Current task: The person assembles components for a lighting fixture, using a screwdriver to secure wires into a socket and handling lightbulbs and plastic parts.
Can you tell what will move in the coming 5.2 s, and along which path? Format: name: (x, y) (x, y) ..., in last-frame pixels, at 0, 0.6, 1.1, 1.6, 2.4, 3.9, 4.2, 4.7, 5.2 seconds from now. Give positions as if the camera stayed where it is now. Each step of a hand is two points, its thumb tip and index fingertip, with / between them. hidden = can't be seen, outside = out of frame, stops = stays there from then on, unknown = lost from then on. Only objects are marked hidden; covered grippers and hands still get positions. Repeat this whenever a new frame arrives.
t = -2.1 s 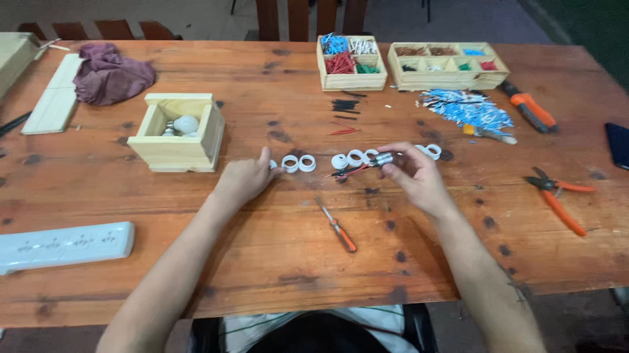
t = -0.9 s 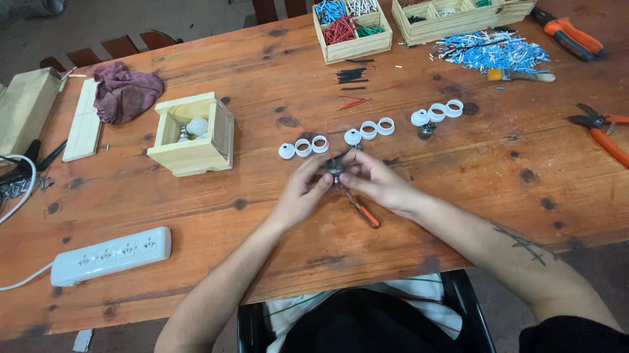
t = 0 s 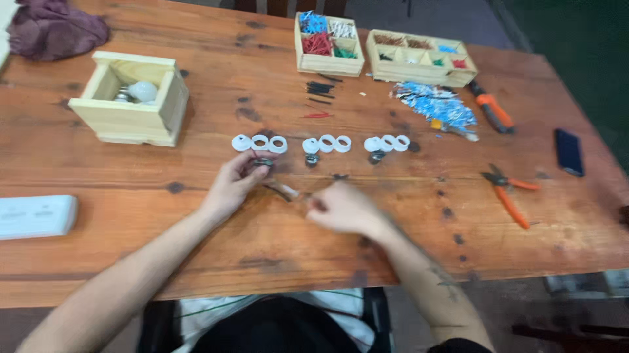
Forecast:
metal lamp socket core: (261, 163) (268, 170) (271, 177) (269, 174) (272, 181) (273, 180) (273, 180) (277, 184) (279, 193)
orange-handled screwdriver: (303, 197) (324, 173) (321, 181) (316, 178) (315, 183) (321, 176) (312, 174) (333, 194) (345, 201)
short red wire: (255, 154) (262, 162) (269, 167) (268, 166) (269, 173) (269, 166) (269, 167) (275, 169) (280, 179)
left hand: (268, 167)/(271, 153) (274, 176)/(273, 158) (276, 184)/(276, 165) (274, 182)/(274, 162) (278, 190)/(280, 170) (277, 187)/(282, 175) (279, 188)/(282, 172) (284, 194)/(285, 175) (288, 204)/(289, 187)
right hand: (309, 215)/(317, 214) (317, 174)/(326, 178) (318, 174)/(326, 192) (317, 178)/(322, 180) (308, 192)/(309, 181) (317, 183)/(312, 172) (314, 181)/(312, 169) (334, 205)/(340, 192) (282, 186)/(281, 183)

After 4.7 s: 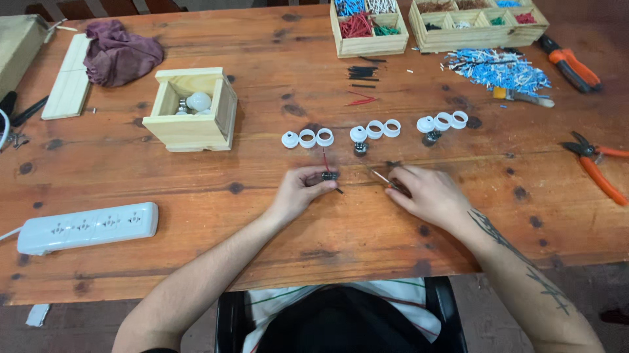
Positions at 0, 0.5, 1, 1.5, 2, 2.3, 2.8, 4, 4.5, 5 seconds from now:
metal lamp socket core: (329, 176) (331, 185) (317, 177) (305, 169) (284, 141) (291, 145) (312, 163) (318, 170) stops
orange-handled screwdriver: (392, 184) (414, 194) (414, 194) (414, 194) (414, 194) (414, 194) (414, 194) (364, 168) stops
short red wire: (325, 162) (334, 172) (355, 91) (353, 101) hidden hidden hidden hidden hidden hidden
short black wire: (339, 190) (338, 190) (337, 190) (330, 185) (322, 181) hidden hidden hidden hidden hidden
left hand: (337, 186)/(336, 167) (342, 196)/(341, 179) (334, 183)/(316, 172) (323, 172)/(316, 170) (291, 148)/(291, 133) (298, 151)/(296, 137) (320, 171)/(316, 157) (329, 179)/(323, 158) stops
right hand: (390, 193)/(395, 179) (336, 179)/(334, 177) (362, 92)/(370, 92) (362, 104)/(358, 99) (335, 192)/(335, 185) (352, 176)/(347, 171) (368, 73)/(366, 73) (367, 176)/(360, 168) (365, 176)/(363, 166) (372, 172)/(368, 171)

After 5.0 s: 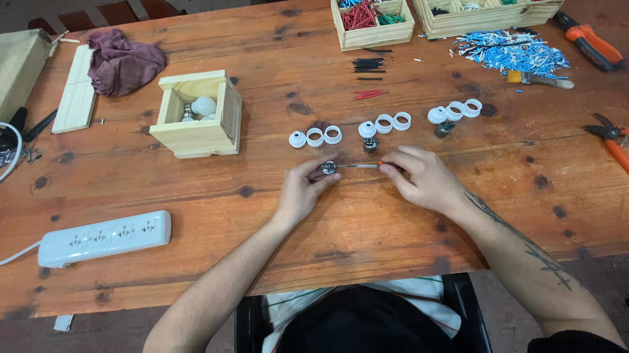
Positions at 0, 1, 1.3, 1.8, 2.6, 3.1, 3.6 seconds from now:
metal lamp socket core: (329, 168) (327, 170) (327, 170) (320, 162) (301, 157) stops
orange-handled screwdriver: (381, 166) (380, 171) (378, 169) (383, 156) (380, 188) stops
left hand: (340, 178)/(335, 152) (339, 181)/(333, 154) (337, 181)/(333, 156) (335, 170)/(328, 148) (308, 167)/(296, 154) (309, 168)/(295, 149) (307, 169)/(293, 147)
right hand: (384, 167)/(381, 166) (382, 174)/(381, 168) (380, 174)/(375, 165) (387, 168)/(383, 155) (383, 189)/(383, 185) (376, 154)/(378, 135) (377, 147)/(377, 138)

